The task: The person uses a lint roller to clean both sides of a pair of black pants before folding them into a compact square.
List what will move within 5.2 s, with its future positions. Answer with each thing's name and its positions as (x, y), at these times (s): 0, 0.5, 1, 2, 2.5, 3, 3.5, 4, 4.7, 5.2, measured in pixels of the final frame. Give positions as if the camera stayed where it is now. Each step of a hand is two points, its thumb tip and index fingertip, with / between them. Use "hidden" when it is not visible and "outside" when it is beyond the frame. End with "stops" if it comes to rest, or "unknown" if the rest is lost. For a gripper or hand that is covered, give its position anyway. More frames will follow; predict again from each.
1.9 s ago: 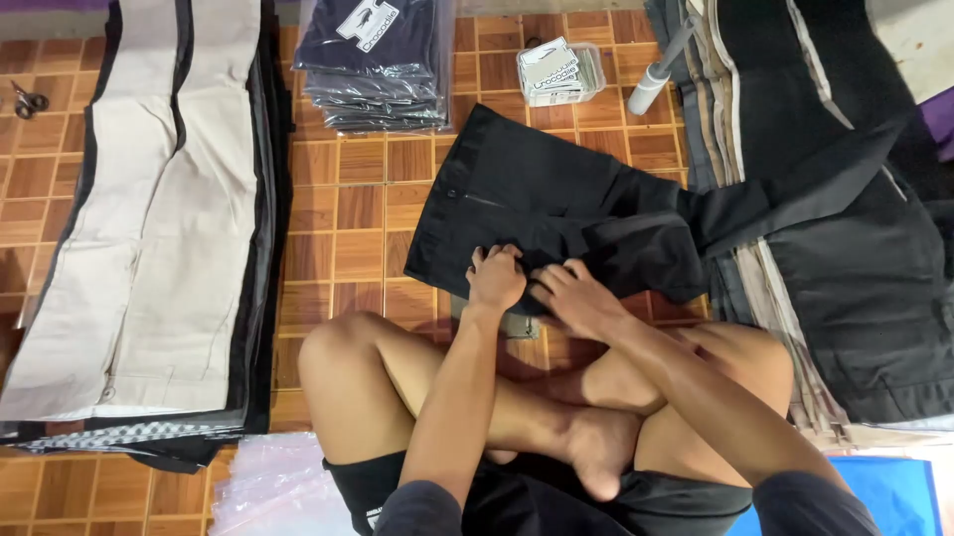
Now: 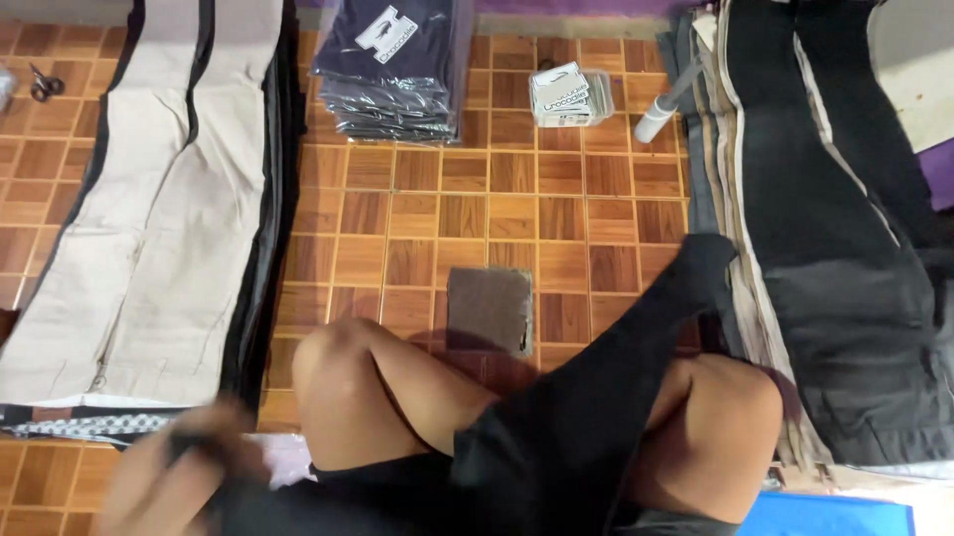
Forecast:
black pants: (559, 439) (454, 213) (470, 236) (497, 220) (473, 210) (448, 228) (446, 200) (463, 191) (452, 185) (452, 185)
white lint roller with gray handle: (663, 107) (663, 107) (663, 107) (663, 107) (663, 107) (663, 107) (663, 107) (663, 107) (662, 72) (631, 139)
left hand: (201, 464)/(241, 423) (289, 97)/(286, 100) (426, 224)/(412, 204) (458, 228)/(413, 196) (489, 231)/(479, 205) (387, 243)/(386, 252) (507, 235)/(505, 204) (463, 212)/(431, 188) (512, 234)/(494, 199) (515, 228)/(501, 196)

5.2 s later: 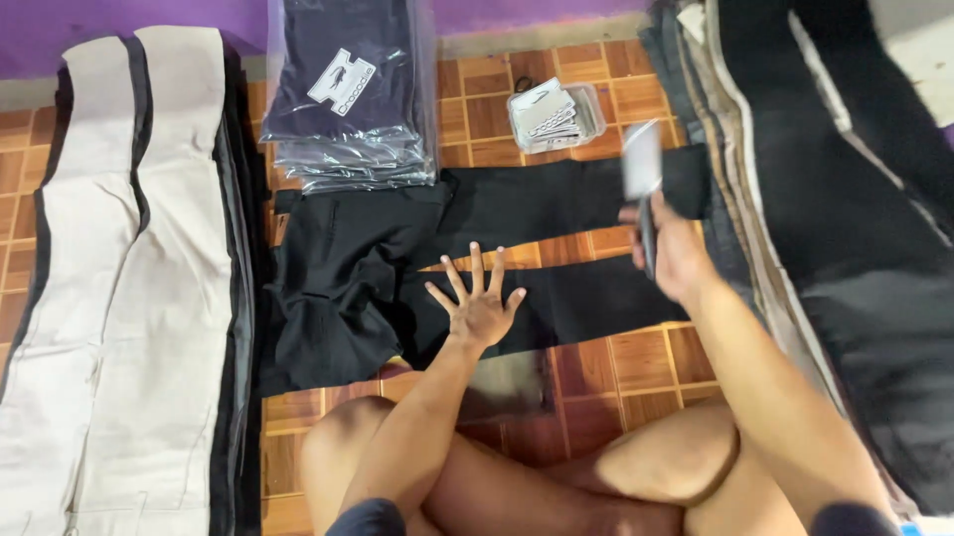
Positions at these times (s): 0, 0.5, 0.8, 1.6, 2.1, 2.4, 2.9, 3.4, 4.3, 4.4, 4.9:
white lint roller with gray handle: (644, 194) (590, 323) (591, 337) (662, 299) (597, 320) (653, 304) (696, 305) (669, 296) (623, 318) (637, 313) (688, 302)
left hand: (520, 289)/(499, 253) (521, 311)/(506, 269) (521, 326)/(500, 284) stops
right hand: (661, 198)/(623, 216) (596, 331)/(589, 332) (600, 338)/(596, 344) (653, 292)/(637, 300) (600, 317)/(597, 324) (647, 304)/(634, 309) (688, 302)/(683, 304) (659, 306)/(657, 300) (625, 328)/(621, 329) (634, 321)/(631, 321) (676, 307)/(674, 305)

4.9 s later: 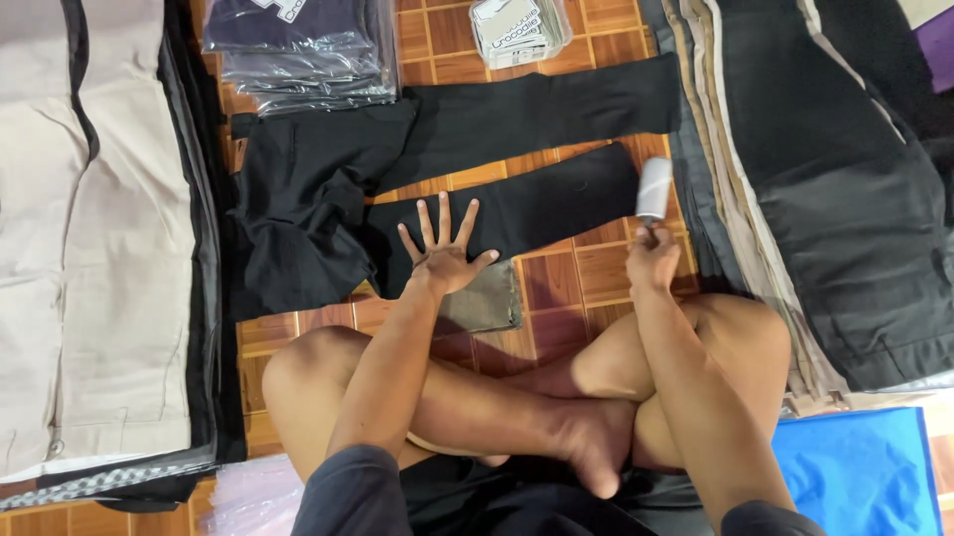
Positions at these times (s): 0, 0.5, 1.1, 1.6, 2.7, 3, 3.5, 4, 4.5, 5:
black pants: (414, 170) (414, 170) (414, 170) (414, 170) (414, 170) (414, 170) (414, 170) (479, 195) stops
white lint roller with gray handle: (651, 211) (630, 204) (625, 194) (597, 203) (601, 225) (673, 197) (698, 164) (932, 138) (554, 234) (633, 237)
left hand: (493, 250)/(472, 203) (494, 251)/(473, 205) (494, 251)/(473, 205) (493, 250)/(472, 204) (493, 251)/(472, 205) (495, 250)/(474, 205) (499, 251)/(479, 204) (505, 261)/(492, 202) (495, 234)/(487, 207) (480, 267)/(452, 204)
right hand: (646, 227)/(644, 226) (633, 222)/(623, 226) (632, 211)/(620, 219) (601, 218)/(596, 226) (608, 241)/(599, 251) (646, 203)/(663, 216) (664, 188)/(672, 195) (899, 159)/(900, 164) (572, 257)/(567, 257) (620, 242)/(605, 251)

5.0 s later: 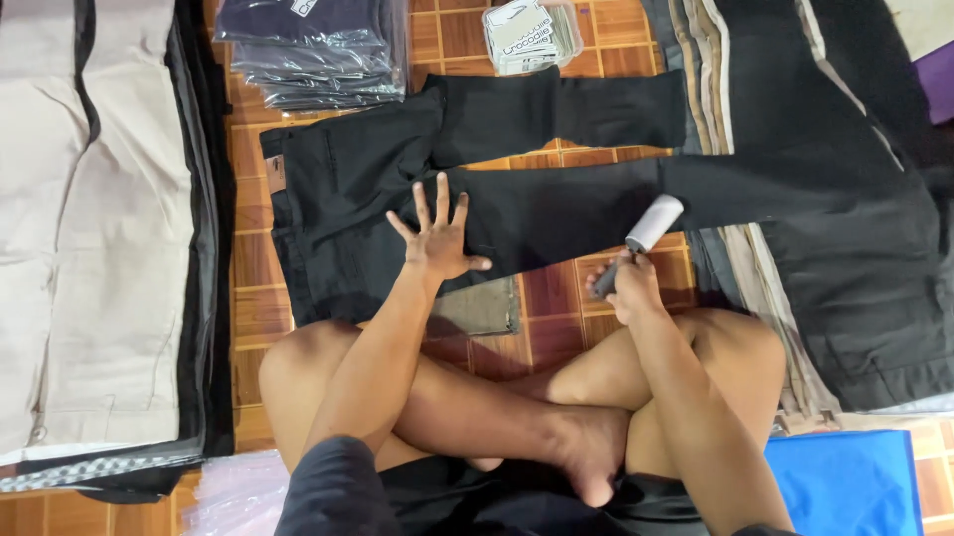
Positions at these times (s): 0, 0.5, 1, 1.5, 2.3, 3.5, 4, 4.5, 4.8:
white lint roller with gray handle: (641, 241) (604, 240) (558, 246) (538, 245) (551, 237) (575, 226) (614, 202) (644, 199) (631, 191)
left hand: (486, 264)/(461, 198) (479, 276)/(447, 192) (483, 278)/(448, 189) (484, 278)/(449, 191) (482, 282)/(447, 195) (486, 283)/(449, 194) (491, 264)/(450, 196) (446, 275)/(414, 187) (463, 258)/(417, 185)
right hand: (628, 246)/(612, 254) (592, 255)/(585, 264) (573, 266)/(568, 276) (555, 267)/(545, 275) (562, 263)/(559, 267) (584, 246)/(575, 257) (617, 221)/(610, 232) (646, 212)/(649, 210) (636, 210)/(614, 219)

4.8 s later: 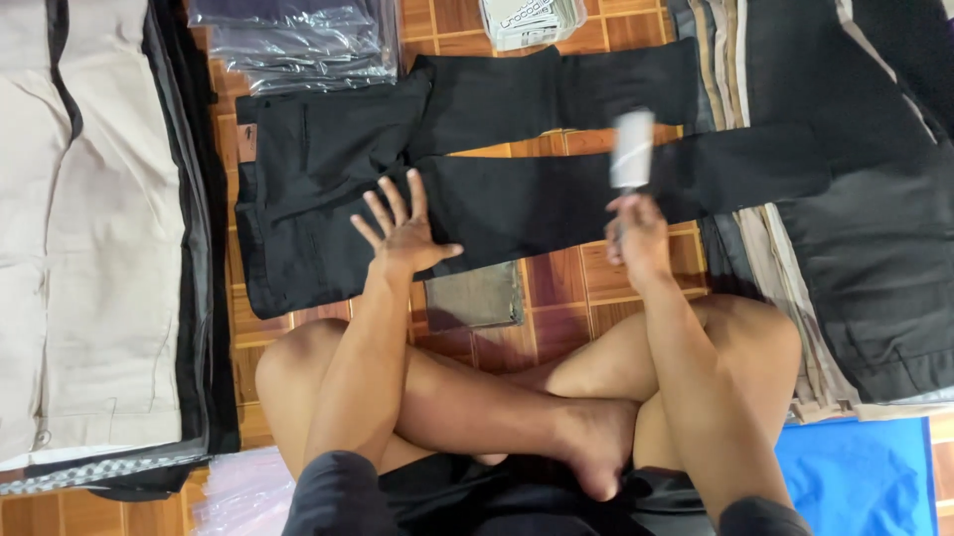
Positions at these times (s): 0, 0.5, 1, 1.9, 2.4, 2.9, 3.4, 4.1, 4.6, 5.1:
white lint roller with gray handle: (630, 177) (645, 203) (652, 228) (478, 217) (588, 201) (602, 212) (601, 215) (618, 207) (593, 197) (600, 208)
left hand: (459, 250)/(410, 176) (477, 267)/(430, 183) (480, 262)/(433, 182) (448, 214)/(420, 182) (450, 238)/(420, 185) (446, 240)/(416, 184) (447, 245)/(413, 186) (442, 253)/(418, 184) stops
right hand: (636, 197)/(614, 207) (646, 219)/(631, 229) (650, 236)/(631, 246) (492, 237)/(483, 240) (582, 220)/(571, 224) (602, 228)/(590, 234) (602, 228)/(591, 234) (614, 222)/(601, 226) (593, 212)/(581, 221) (597, 224)/(582, 235)

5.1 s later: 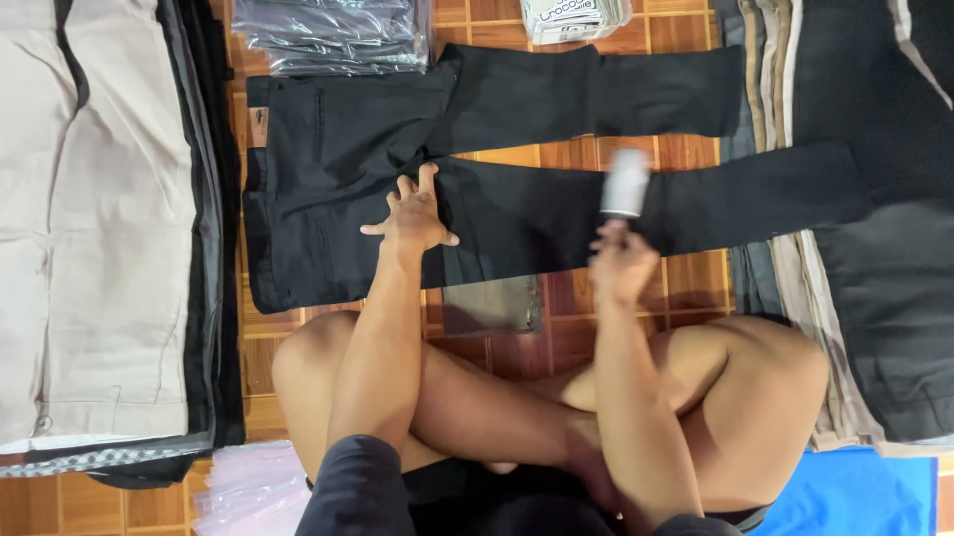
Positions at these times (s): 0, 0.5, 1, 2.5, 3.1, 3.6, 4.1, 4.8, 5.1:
black pants: (492, 186) (492, 186) (492, 186) (492, 186) (492, 186) (492, 186) (492, 186) (487, 179) (568, 197)
white lint roller with gray handle: (622, 208) (545, 228) (512, 233) (587, 219) (536, 237) (500, 264) (629, 232) (713, 166) hidden
left hand: (453, 244)/(432, 171) (455, 250)/(435, 174) (452, 237)/(437, 174) (443, 239)/(409, 191) (445, 235)/(406, 179) (448, 232)/(410, 178) (453, 231)/(413, 174) (512, 252)/(510, 189) (529, 298)/(551, 233)
right hand: (618, 225)/(601, 235) (547, 251)/(540, 259) (524, 256)/(515, 256) (589, 235)/(573, 241) (548, 257)/(538, 265) (514, 277)/(512, 278) (628, 249)/(613, 255) (710, 197)/(726, 192) (841, 204)/(842, 214)

